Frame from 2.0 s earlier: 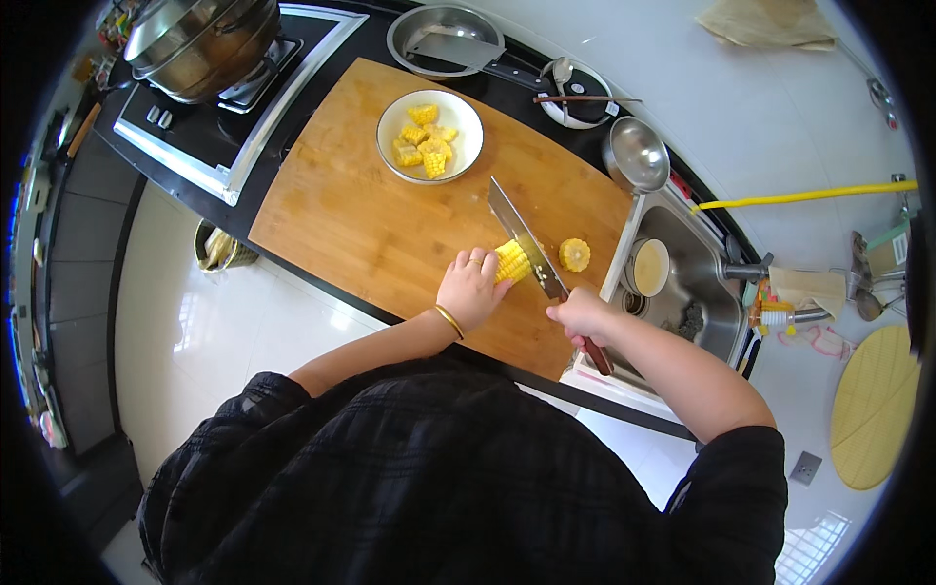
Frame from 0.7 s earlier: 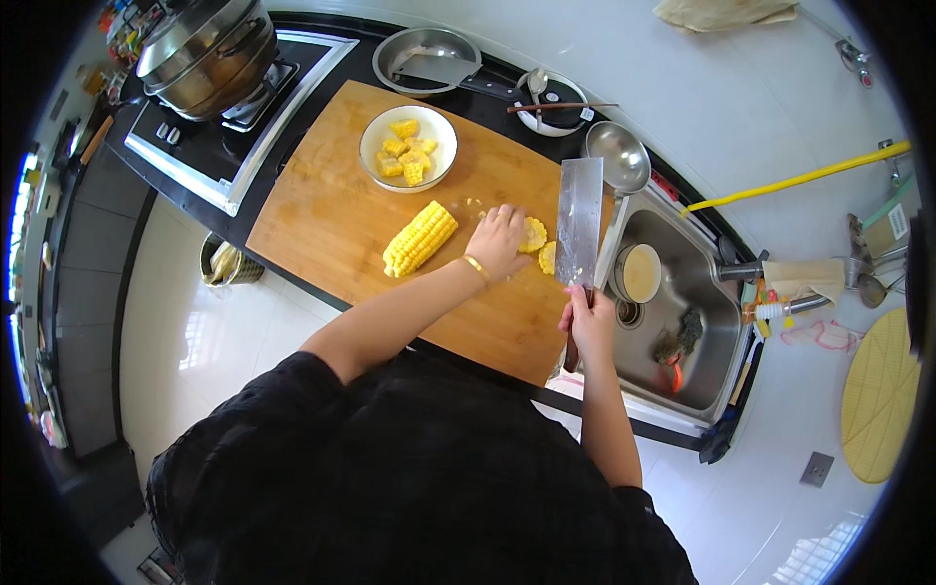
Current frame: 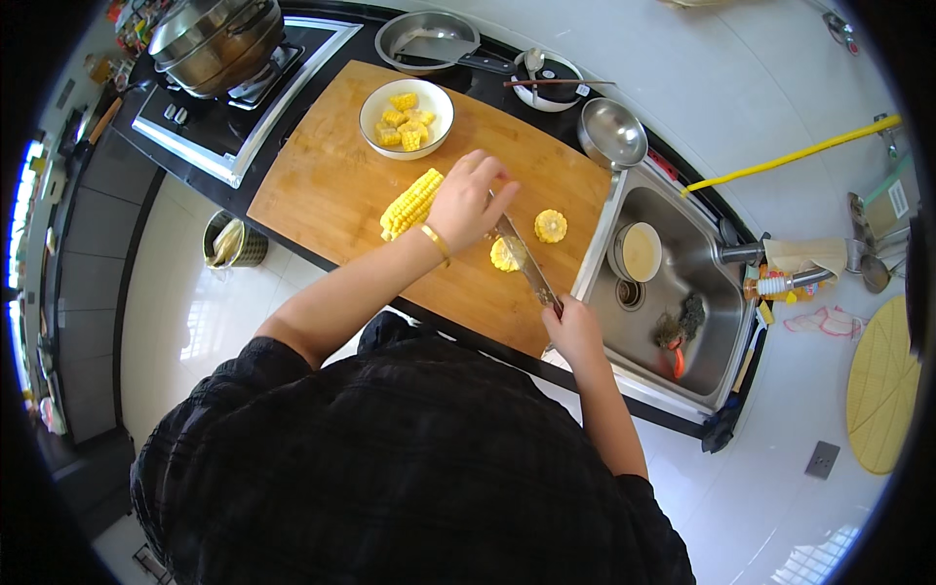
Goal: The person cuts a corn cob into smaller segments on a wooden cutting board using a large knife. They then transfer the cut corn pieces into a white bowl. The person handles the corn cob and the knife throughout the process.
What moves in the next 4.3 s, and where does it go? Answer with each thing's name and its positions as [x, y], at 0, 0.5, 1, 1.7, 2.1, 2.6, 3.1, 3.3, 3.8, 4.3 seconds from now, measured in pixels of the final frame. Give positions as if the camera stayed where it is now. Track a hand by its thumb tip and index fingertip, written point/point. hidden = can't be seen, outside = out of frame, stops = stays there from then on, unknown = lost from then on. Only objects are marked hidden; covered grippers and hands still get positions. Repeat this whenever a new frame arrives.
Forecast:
left hand: [513, 190]/[502, 179] [562, 225]/[544, 205] [562, 229]/[541, 213] [545, 219]/[530, 211] [540, 215]/[525, 207] [550, 215]/[537, 205] [542, 211]/[532, 201] [539, 209]/[530, 201] [551, 219]/[546, 206] [534, 206]/[532, 192]
right hand: [547, 307]/[557, 315] [547, 303]/[554, 309] [551, 299]/[559, 306] [546, 294]/[554, 304] [542, 291]/[549, 304] [545, 290]/[551, 301] [538, 290]/[543, 299] [533, 287]/[538, 296] [533, 297]/[537, 305] [523, 287]/[526, 293]

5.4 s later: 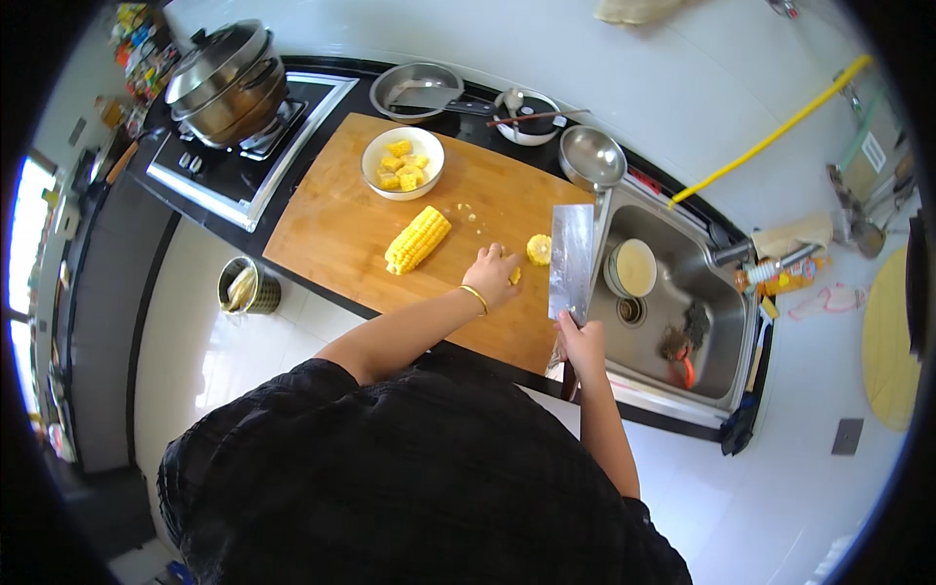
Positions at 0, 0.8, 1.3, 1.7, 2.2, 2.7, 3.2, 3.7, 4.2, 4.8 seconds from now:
cleaver with wooden handle: [570, 281] [561, 277] [597, 286] [554, 296] [523, 297] [525, 304] [521, 303] [517, 303] stops
round corn slice: [540, 250] [540, 250] [550, 255] [507, 290] stops
round corn slice: [510, 272] [402, 155] [402, 155] [402, 155] hidden hidden hidden hidden hidden hidden
left hand: [518, 282]/[512, 251] [403, 137]/[402, 122] [547, 263]/[550, 249] [500, 302]/[507, 269] [516, 210]/[508, 200] [558, 237]/[546, 225] [550, 269]/[537, 258] [545, 262]/[529, 258] [530, 253]/[502, 259] [529, 258]/[503, 262]
right hand: [559, 313]/[557, 330] [555, 312]/[553, 329] [585, 318]/[580, 335] [559, 331]/[564, 347] [537, 330]/[548, 346] [530, 331]/[538, 349] [528, 333]/[537, 352] [524, 331]/[534, 347] [530, 330]/[529, 338] [524, 327]/[536, 342]

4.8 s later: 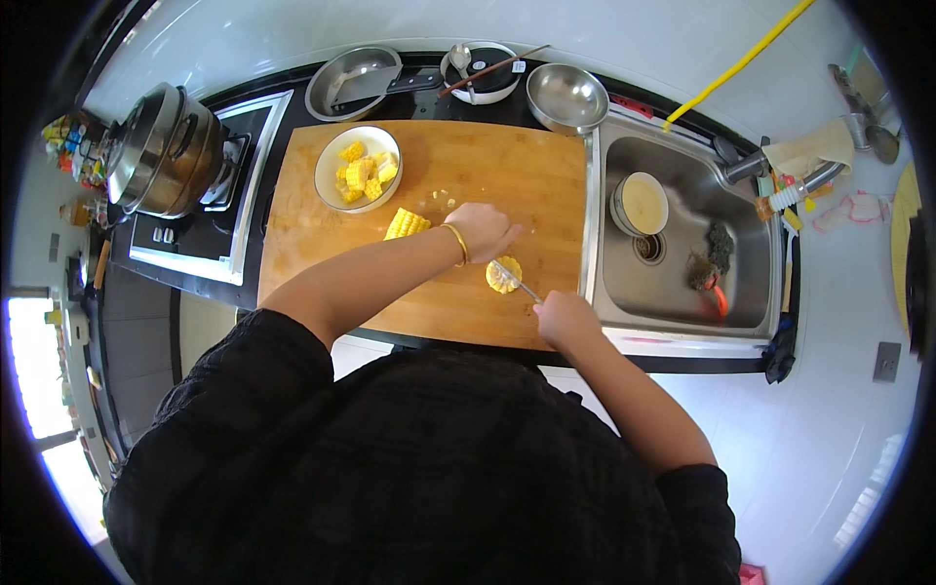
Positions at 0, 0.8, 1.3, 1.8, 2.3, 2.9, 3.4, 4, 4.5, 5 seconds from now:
cleaver with wooden handle: [516, 279] [512, 278] [514, 276] [510, 266] [512, 261] [511, 271] [511, 262] [565, 222] [559, 234] [570, 239]
round corn slice: [503, 275] [503, 275] [503, 275] [501, 268] [507, 275] [502, 274] [502, 274] [512, 269] [441, 213] [355, 165]
left hand: [523, 234]/[496, 243] [518, 235]/[491, 242] [515, 222]/[500, 224] [497, 268]/[483, 266] [506, 275]/[491, 272] [523, 216]/[502, 197] [534, 209]/[514, 187] [517, 284]/[504, 244] [461, 216]/[445, 190] [378, 174]/[365, 143]
right hand: [536, 308]/[553, 319] [536, 310]/[547, 315] [531, 305]/[540, 306] [533, 307]/[544, 309] [531, 298]/[544, 302] [523, 289]/[537, 293] [524, 286]/[538, 290] [564, 257]/[570, 278] [558, 266]/[562, 289] [564, 273]/[565, 294]

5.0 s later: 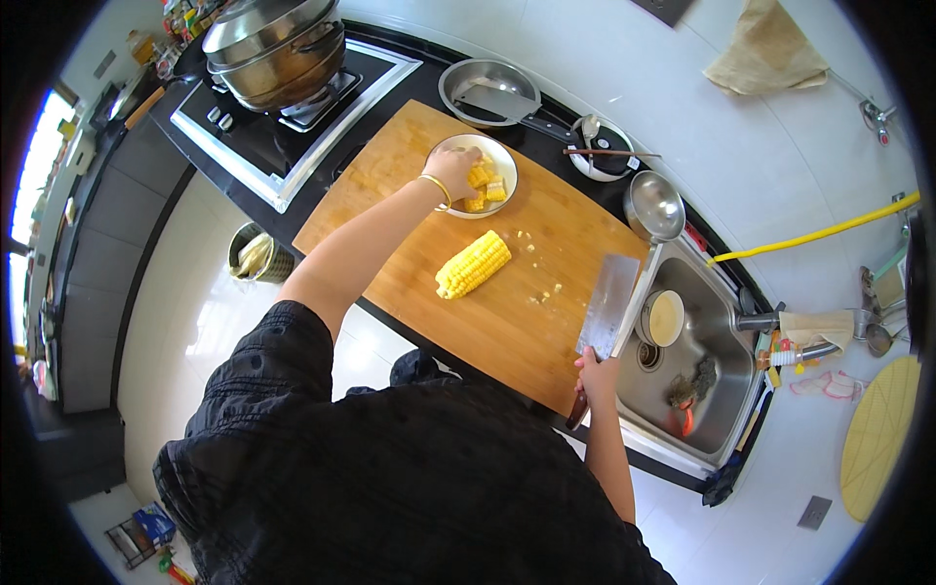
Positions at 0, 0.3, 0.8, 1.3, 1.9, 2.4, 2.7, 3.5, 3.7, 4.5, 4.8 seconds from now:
cleaver with wooden handle: [604, 322] [606, 323] [606, 326] [585, 305] [549, 316] [554, 315] [553, 316] [553, 316] [540, 305] stops
corn cob: [474, 265] [474, 265] [474, 265] [474, 265] [474, 265] [474, 265] [474, 265] [474, 265] [474, 265] [500, 296] [499, 295]
left hand: [475, 186]/[477, 152] [460, 165]/[477, 138] [484, 193]/[480, 171] [477, 255]/[472, 241] [470, 205]/[467, 196] [465, 194]/[474, 189] [471, 179]/[463, 163] [469, 146]/[459, 143] [477, 242]/[462, 217] [504, 291]/[497, 276] [505, 291]/[497, 281]
right hand: [587, 347]/[580, 366] [589, 348]/[583, 366] [588, 349]/[580, 368] [578, 333]/[577, 357] [548, 347]/[555, 363] [547, 351]/[554, 370] [545, 352]/[555, 367] [547, 351]/[553, 366] [545, 340]/[551, 356] [560, 345]/[566, 359] [558, 348]/[563, 359]

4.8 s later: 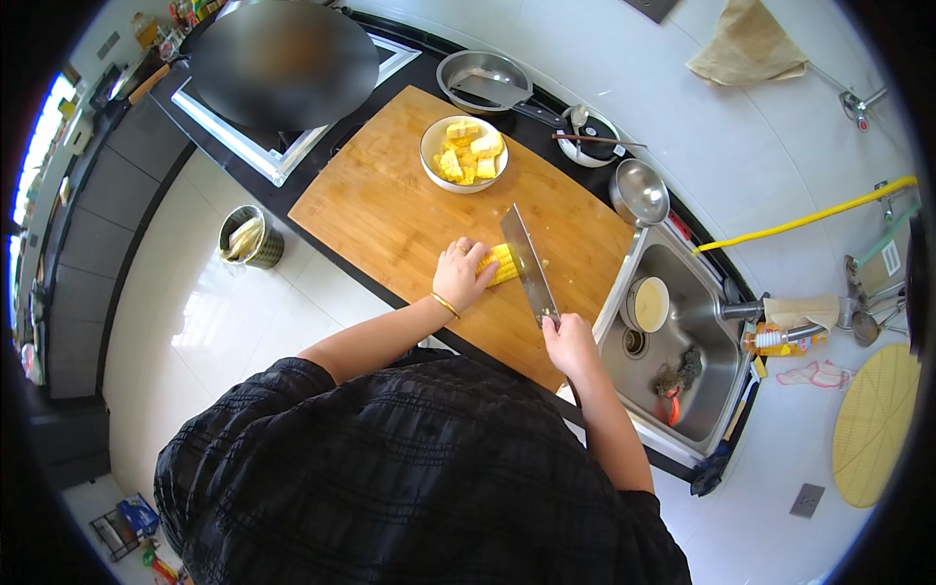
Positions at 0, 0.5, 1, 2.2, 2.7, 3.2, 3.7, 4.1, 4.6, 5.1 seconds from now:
cleaver with wooden handle: [534, 279] [533, 275] [524, 264] [544, 271] [541, 284] [536, 274] [551, 283] stops
corn cob: [488, 268] [491, 267] [489, 272] [502, 275] [496, 281] [499, 278] [515, 292] [516, 295] [515, 282] [515, 291]
left hand: [494, 265]/[486, 254] [493, 261]/[486, 260] [497, 269]/[488, 268] [509, 255]/[498, 253] [565, 235]/[562, 210] [523, 249]/[518, 228] [521, 289]/[517, 274] [519, 295]/[516, 277] [521, 277]/[510, 273] [520, 291]/[515, 284]
right hand: [545, 319]/[550, 332] [547, 317]/[554, 333] [537, 299]/[547, 320] [560, 313]/[566, 322] [556, 322]/[558, 326] [551, 317]/[554, 320] [565, 319]/[573, 338] [560, 315]/[568, 329] [551, 318]/[565, 338] [550, 310]/[571, 334]

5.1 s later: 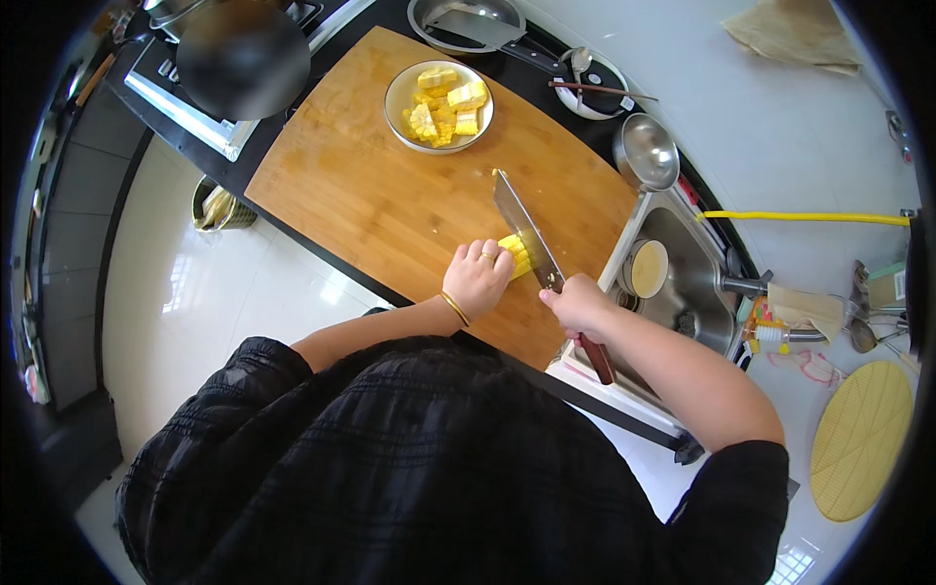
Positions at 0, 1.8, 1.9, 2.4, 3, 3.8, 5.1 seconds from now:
cleaver with wooden handle: [540, 256] [531, 243] [535, 245] [531, 262] [525, 253] [547, 260] [558, 269]
left hand: [506, 265]/[501, 259] [508, 259]/[497, 254] [514, 236]/[501, 224] [563, 226]/[555, 201] [561, 225]/[568, 187] [514, 273]/[507, 245] [522, 253]/[506, 238]
right hand: [540, 289]/[562, 319] [529, 284]/[540, 297] [530, 281]/[543, 298] [532, 287]/[542, 307] [536, 290]/[540, 301] [551, 311]/[559, 321] [558, 312]/[570, 322]

